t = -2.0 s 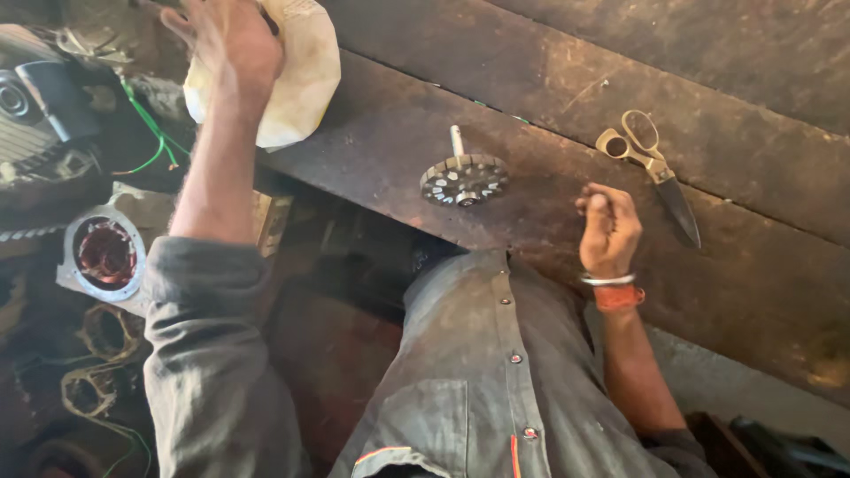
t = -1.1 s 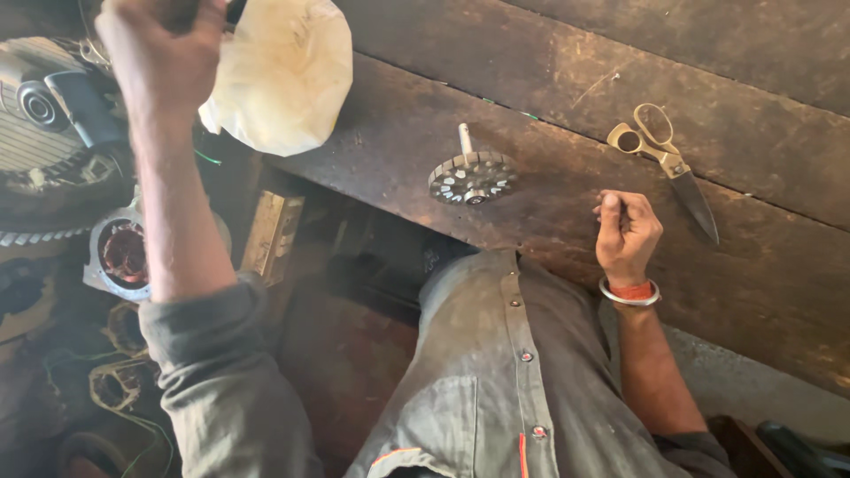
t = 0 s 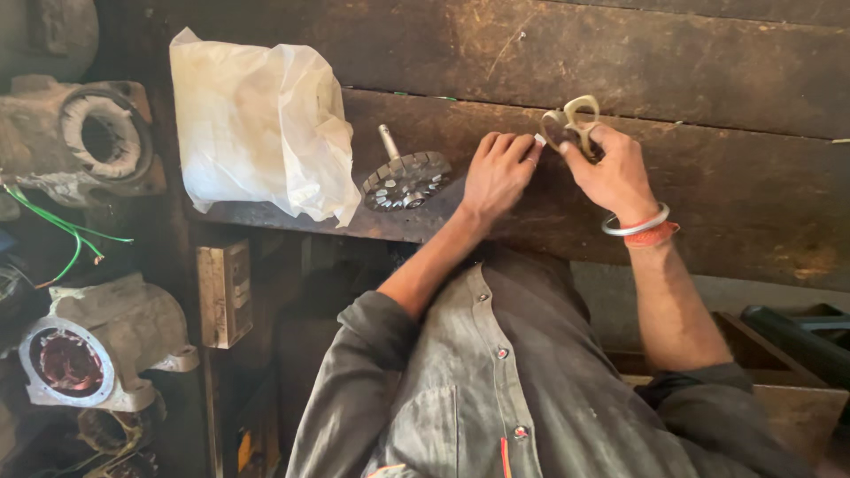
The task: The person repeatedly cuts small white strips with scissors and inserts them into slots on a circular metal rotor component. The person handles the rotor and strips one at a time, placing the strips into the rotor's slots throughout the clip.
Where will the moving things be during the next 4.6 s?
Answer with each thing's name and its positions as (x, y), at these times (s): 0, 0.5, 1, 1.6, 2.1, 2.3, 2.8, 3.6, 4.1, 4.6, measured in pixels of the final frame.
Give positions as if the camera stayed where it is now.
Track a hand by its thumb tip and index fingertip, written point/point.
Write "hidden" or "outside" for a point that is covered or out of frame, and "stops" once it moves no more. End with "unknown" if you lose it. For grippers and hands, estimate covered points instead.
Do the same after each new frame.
brass-handled scissors: (586, 143) (588, 145) (597, 137) (574, 140) (605, 124) (614, 130) (610, 129) (590, 147) (570, 160) (609, 138)
small white strip: (539, 139) (542, 148) (553, 120) (553, 122) hidden hidden hidden (546, 131) (546, 135) (553, 129)
left hand: (529, 162)/(538, 141) (552, 226)/(534, 157) (573, 200)/(548, 133) (567, 198)/(556, 137) (564, 159)/(561, 128) (565, 171)/(561, 134) (561, 164)/(553, 132) (550, 179)/(542, 140) (562, 205)/(543, 145) (556, 139)/(542, 143)
right hand: (566, 144)/(575, 132) (567, 141)/(574, 135) (575, 134)/(587, 130) (568, 143)/(573, 136) (585, 124)/(593, 116) (594, 121)/(603, 122) (589, 121)/(598, 120) (568, 145)/(576, 140) (561, 157)/(560, 147) (597, 139)/(606, 107)

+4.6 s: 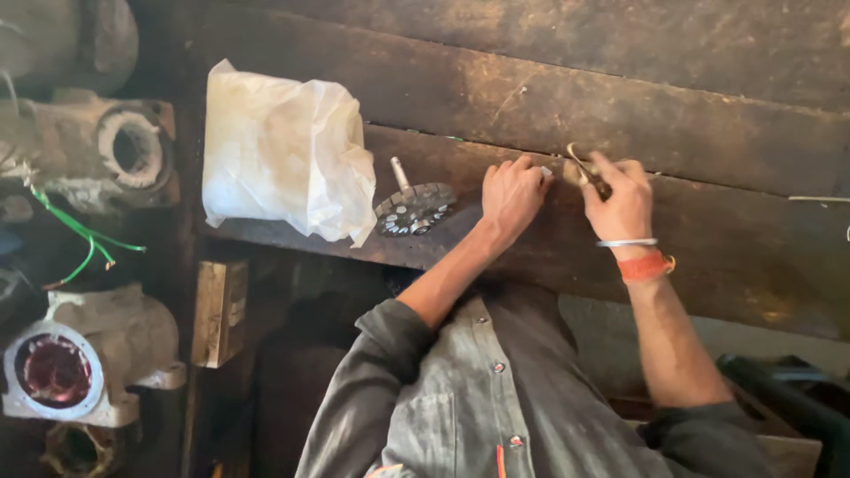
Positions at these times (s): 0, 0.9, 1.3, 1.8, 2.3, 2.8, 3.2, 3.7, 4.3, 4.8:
slotted metal rotor with shaft: (414, 208) (414, 208) (414, 208) (430, 204) (426, 192) (422, 198) (420, 200) (423, 199) (422, 198) (448, 234)
small white strip: (546, 173) hidden hidden (470, 213) (428, 197) (425, 201) (422, 205) (419, 209) hidden hidden
left hand: (549, 181)/(536, 184) (492, 290)/(531, 272) (503, 336)/(503, 331) (427, 210)/(408, 169) (412, 198)/(410, 183) (397, 209)/(410, 192) (397, 210)/(409, 192) (398, 209)/(410, 189) (399, 208)/(405, 187) (458, 256)/(442, 218)
right hand: (586, 183)/(594, 156) (521, 291)/(508, 269) (547, 338)/(538, 325) (471, 222)/(475, 211) (429, 203)/(436, 193) (419, 216)/(417, 206) (419, 208)/(423, 205) (423, 225)/(431, 202) (420, 209)/(422, 201) (465, 228)/(460, 206)

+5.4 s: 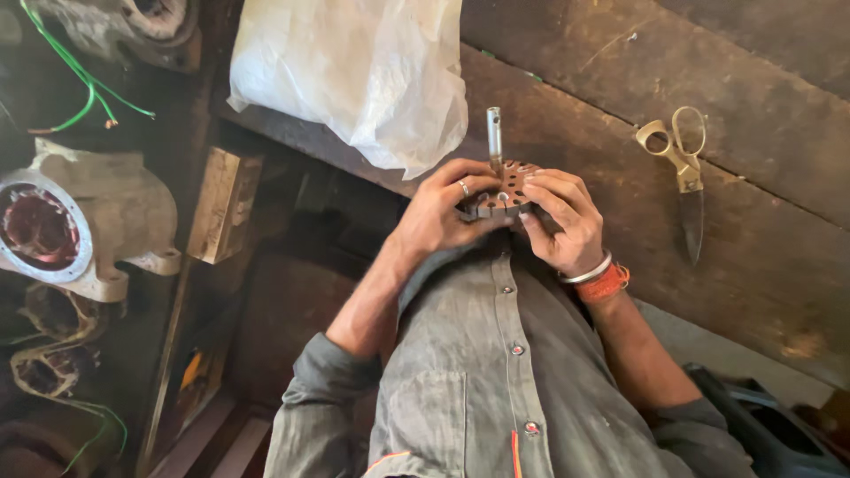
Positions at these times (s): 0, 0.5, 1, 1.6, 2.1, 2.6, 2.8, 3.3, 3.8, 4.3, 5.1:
slotted metal rotor with shaft: (502, 193) (490, 139) (475, 136) stops
brass-handled scissors: (688, 175) (688, 175) (688, 175) (688, 175) (688, 175) (688, 175) (687, 174) (646, 170) (625, 175) (666, 148) (642, 165)
white plastic bag: (352, 69) (334, 41) (298, 28) (293, 28) (278, 2) (303, 25) stops
small white strip: hidden hidden hidden hidden (455, 55) (551, 229) (583, 180) (607, 139) (602, 144) stops
left hand: (503, 218)/(502, 181) (414, 70)/(400, 45) (331, 50)/(321, 32) (400, 134)/(333, 69) (374, 89)/(312, 21) (526, 248)/(549, 233) (545, 204)/(576, 188) (593, 201)/(601, 151) (584, 211)/(595, 157) (598, 202)/(606, 155) (592, 179)/(598, 150)
right hand: (523, 205)/(527, 184) (512, 142)/(512, 118) (366, 41)/(354, 37) (368, 43)/(370, 24) (461, 65)/(456, 89) (602, 194)/(615, 190) (661, 172)/(692, 150) (626, 160)/(635, 150) (613, 168)/(616, 162) (648, 137)/(654, 135) (622, 163)/(629, 156)

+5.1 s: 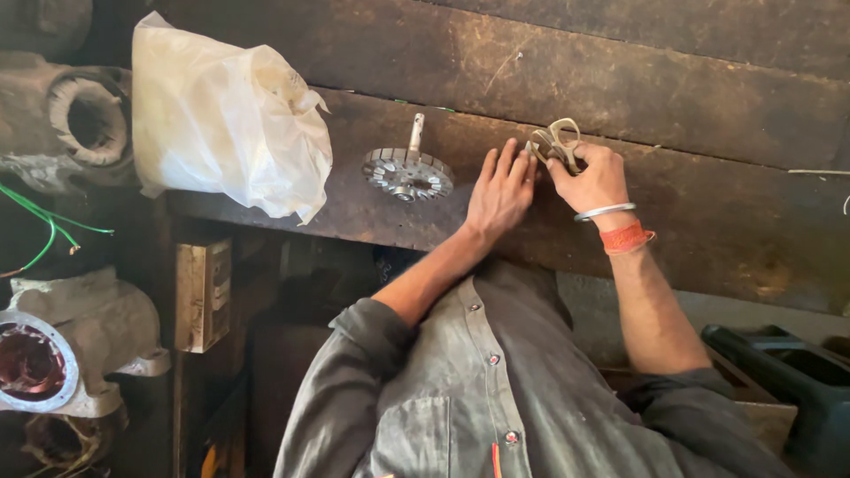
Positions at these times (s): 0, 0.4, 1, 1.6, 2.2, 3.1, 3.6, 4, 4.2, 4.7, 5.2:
slotted metal rotor with shaft: (408, 173) (408, 173) (408, 173) (408, 173) (408, 173) (430, 156) stops
brass-handled scissors: (567, 158) (561, 173) (576, 145) (620, 155) stops
small white strip: (530, 147) (531, 150) (531, 147) (532, 207) (534, 292) (437, 159) hidden hidden hidden (426, 170) hidden
left hand: (533, 181)/(530, 154) (539, 209)/(528, 164) (539, 173)/(531, 164) (552, 186)/(546, 160) (515, 294)/(541, 291) (402, 147)/(418, 144) (394, 153)/(419, 148) (396, 149)/(420, 145) (396, 151)/(420, 147) (395, 155)/(418, 153) (394, 155)/(412, 148)
right hand: (552, 161)/(558, 153) (551, 172)/(550, 162) (562, 146)/(561, 131) (552, 207)/(553, 171) (552, 294)/(538, 277) (440, 166)/(446, 158) (428, 176)/(427, 166) (429, 163)/(430, 149) (431, 166)/(435, 155) (434, 177)/(439, 162) (429, 177)/(430, 166)

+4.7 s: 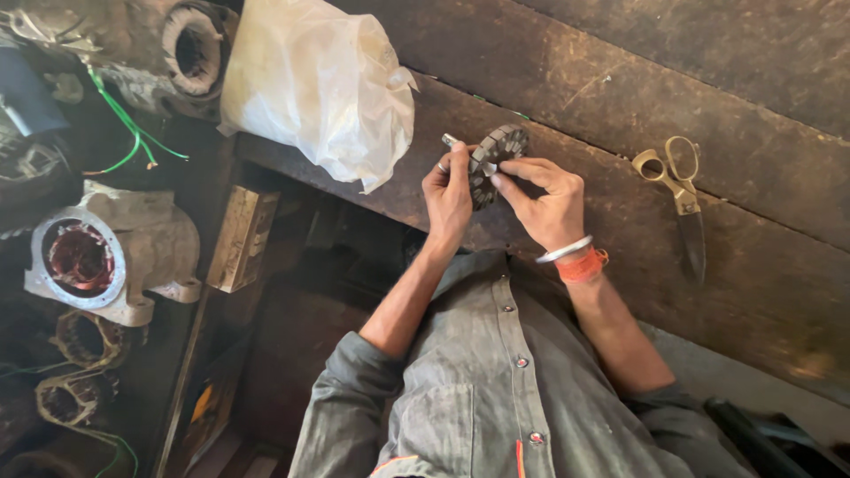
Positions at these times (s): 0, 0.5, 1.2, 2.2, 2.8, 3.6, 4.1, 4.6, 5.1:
slotted metal rotor with shaft: (493, 161) (491, 161) (517, 205) (516, 207) (516, 201) (487, 163) (471, 158) stops
white plastic bag: (319, 88) (319, 88) (319, 88) (319, 88) (319, 88) (295, 81) (282, 86) (311, 91) (311, 91)
small white strip: hidden hidden hidden hidden hidden hidden hidden (358, 28) (574, 204)
left hand: (459, 148)/(482, 151) (459, 149)/(477, 146) (521, 231)/(521, 198) (505, 231)/(511, 200) (507, 223)/(509, 195) (373, 60)/(367, 42) (329, 76)/(319, 49) (356, 43)/(363, 15) (566, 208)/(569, 197)
right hand: (496, 178)/(505, 164) (491, 176)/(495, 166) (551, 215)/(548, 202) (548, 218)/(546, 206) (548, 205)/(545, 190) (526, 149)/(526, 129) (586, 211)/(587, 202) (615, 211)/(616, 203) (656, 204)/(692, 188)

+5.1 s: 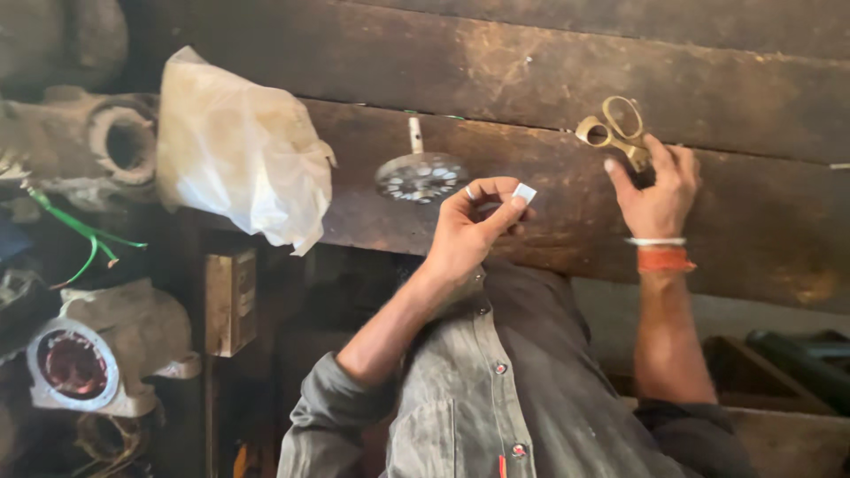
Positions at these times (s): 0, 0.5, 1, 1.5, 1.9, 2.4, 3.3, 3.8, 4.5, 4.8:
brass-handled scissors: (640, 159) (629, 159) (594, 169) (568, 179) (577, 167) (589, 167) (590, 167) (571, 179) (625, 153) (627, 169)
small white strip: (525, 193) (550, 160) (553, 156) (551, 159) (551, 157) (550, 142) (550, 148) (551, 155) hidden hidden
left hand: (517, 199)/(519, 187) (538, 181)/(547, 165) (553, 216)/(545, 170) (555, 225)/(550, 173) (554, 217)/(549, 172) (563, 204)/(560, 158) (547, 185)/(547, 154) (547, 213)/(546, 172) (560, 157)/(555, 136) (567, 179)/(561, 156)
right hand: (617, 166)/(647, 142) (609, 157)/(606, 157) (575, 169)/(582, 161) (566, 183)/(563, 173) (570, 168)/(573, 160) (576, 162)/(585, 147) (569, 165)/(580, 158) (564, 178)/(563, 171) (610, 159)/(628, 131) (568, 200)/(578, 163)

